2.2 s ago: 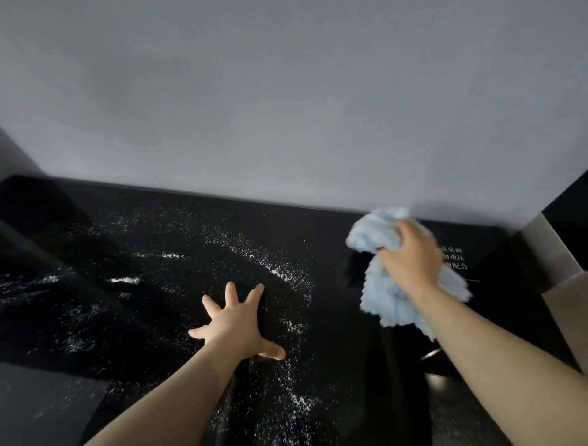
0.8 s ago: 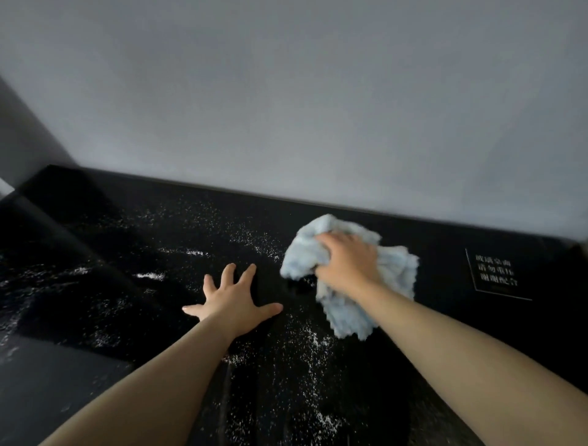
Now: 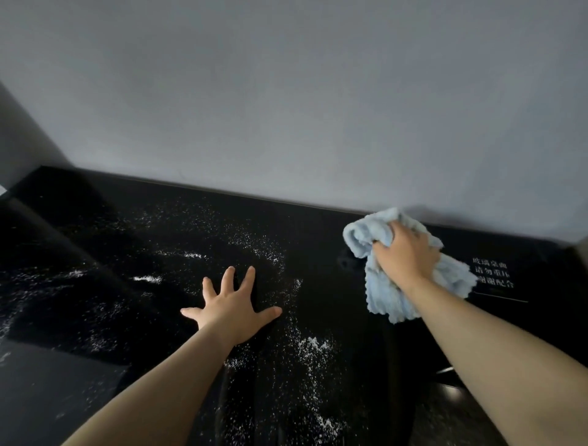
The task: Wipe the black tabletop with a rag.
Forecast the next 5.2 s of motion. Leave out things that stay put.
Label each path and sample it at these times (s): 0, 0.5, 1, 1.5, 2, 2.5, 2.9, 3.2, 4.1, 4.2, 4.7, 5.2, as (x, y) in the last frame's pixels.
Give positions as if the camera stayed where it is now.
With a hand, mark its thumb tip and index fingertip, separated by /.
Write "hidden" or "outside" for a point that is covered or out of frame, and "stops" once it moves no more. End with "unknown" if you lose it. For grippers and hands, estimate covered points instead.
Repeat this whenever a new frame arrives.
light blue cleaning rag: (402, 264) (424, 261) (411, 272) (412, 298) (411, 349) (434, 381) (452, 384) (434, 359) (443, 373) (469, 367) (440, 335) (462, 344)
left hand: (281, 307)/(250, 263) (282, 306)/(251, 262) (281, 306)/(250, 263) (275, 310)/(253, 271) (269, 341)/(257, 301) (268, 378)/(258, 332) (267, 378)/(257, 333) (267, 375)/(257, 331) (258, 365)/(262, 327) (257, 366)/(262, 327) (256, 356)/(264, 327) (256, 356)/(266, 328)
right hand: (383, 236)/(381, 244) (395, 231)/(407, 227) (380, 248)/(390, 233) (375, 277)/(389, 260) (369, 320)/(388, 290) (389, 351)/(413, 324) (402, 357)/(432, 335) (401, 339)/(415, 310) (408, 342)/(428, 311) (422, 327)/(461, 304) (394, 317)/(418, 283) (411, 319)/(442, 282)

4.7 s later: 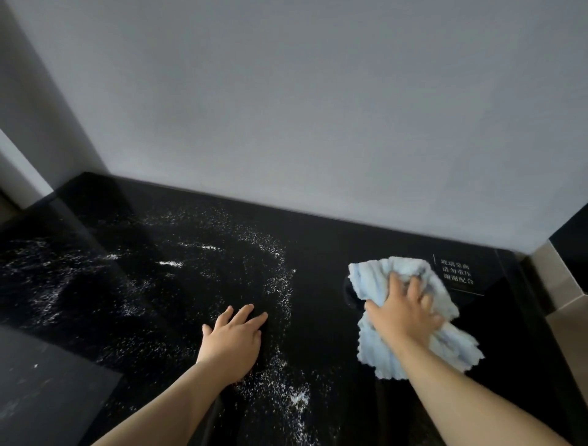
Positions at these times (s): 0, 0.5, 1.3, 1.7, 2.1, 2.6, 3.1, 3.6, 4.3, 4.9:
light blue cleaning rag: (409, 317) (426, 323) (392, 291) (414, 287) (394, 311) (370, 350) (402, 370) (472, 428) outside outside
left hand: (258, 325)/(265, 305) (257, 324)/(266, 306) (257, 326)/(266, 305) (258, 327)/(266, 306) (259, 328)/(267, 306) (256, 333)/(265, 307) (254, 366)/(262, 335) (255, 370)/(261, 337) (199, 410)/(214, 369) outside/(175, 400)
right hand: (372, 301)/(393, 276) (385, 302)/(412, 275) (375, 293)/(378, 273) (400, 295)/(397, 273) (382, 318)/(371, 301) (351, 351)/(349, 328) (358, 353)/(383, 318) (424, 375)/(450, 352) (283, 435)/(300, 395) outside

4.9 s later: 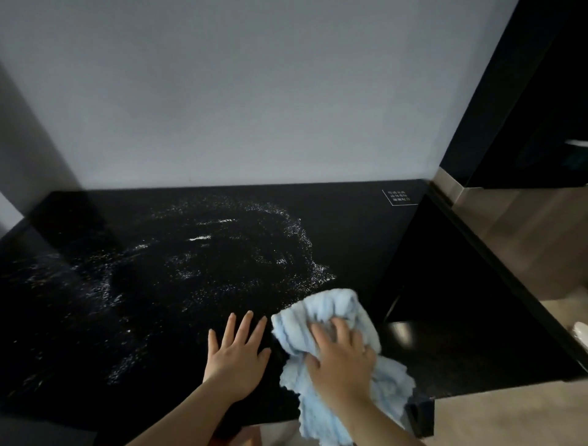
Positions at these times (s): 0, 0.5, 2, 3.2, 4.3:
light blue cleaning rag: (338, 363) (345, 357) (372, 303) (376, 291) (395, 227)
left hand: (267, 343)/(260, 311) (273, 335)/(268, 305) (236, 319)/(231, 294) (238, 300)/(241, 276) (247, 286)/(248, 265)
right hand: (306, 377)/(313, 342) (326, 358)/(323, 331) (349, 285)/(360, 272) (359, 283)/(370, 264) (372, 225)/(386, 221)

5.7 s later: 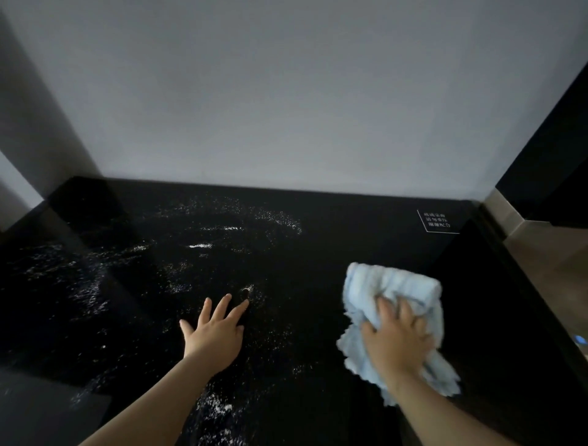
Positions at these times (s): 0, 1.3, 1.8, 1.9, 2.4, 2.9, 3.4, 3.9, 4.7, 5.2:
light blue cleaning rag: (395, 327) (251, 430) (276, 420) (222, 412) (142, 423) (103, 421) (237, 379) (330, 361) (348, 357) (325, 355)
left hand: (241, 319)/(245, 293) (185, 377)/(201, 356) (154, 372)/(170, 343) (121, 369)/(140, 339) (74, 340)/(95, 313) (83, 342)/(102, 315) (148, 343)/(157, 312) (207, 354)/(201, 315) (231, 350)/(205, 303) (231, 350)/(209, 293)
right hand: (364, 318)/(378, 299) (221, 432)/(234, 383) (238, 412)/(269, 374) (188, 410)/(215, 371) (122, 421)/(138, 385) (86, 423)/(89, 389) (216, 365)/(238, 331) (294, 359)/(320, 327) (326, 335)/(343, 325) (304, 336)/(312, 315)

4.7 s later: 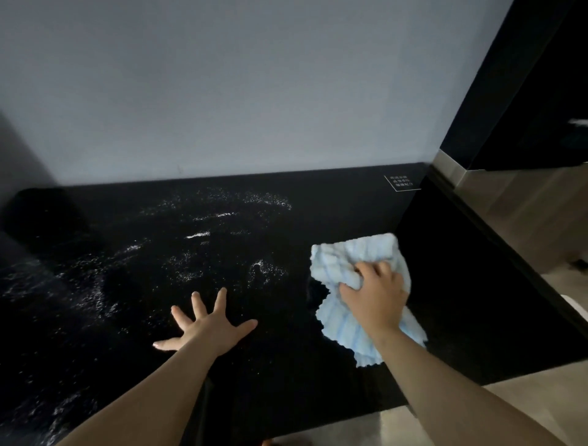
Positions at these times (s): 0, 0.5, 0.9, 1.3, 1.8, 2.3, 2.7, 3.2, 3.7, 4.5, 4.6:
light blue cleaning rag: (365, 296) (343, 301) (400, 291) (360, 293) (339, 300) (304, 317) (330, 303) (281, 317) (267, 334) (61, 345) (6, 353)
left hand: (259, 317)/(221, 283) (258, 318)/(221, 275) (249, 318)/(220, 275) (249, 318)/(220, 276) (248, 317)/(221, 274) (248, 320)/(221, 277) (230, 315)/(214, 287) (198, 316)/(208, 294) (155, 337)/(167, 306) outside/(55, 306) outside/(0, 285)
right hand: (343, 283)/(355, 272) (322, 290)/(323, 273) (375, 276)/(384, 271) (341, 275)/(348, 275) (317, 286)/(321, 288) (281, 306)/(279, 298) (297, 298)/(305, 278) (269, 308)/(264, 306) (254, 322)/(251, 318) (38, 348)/(45, 306) outside

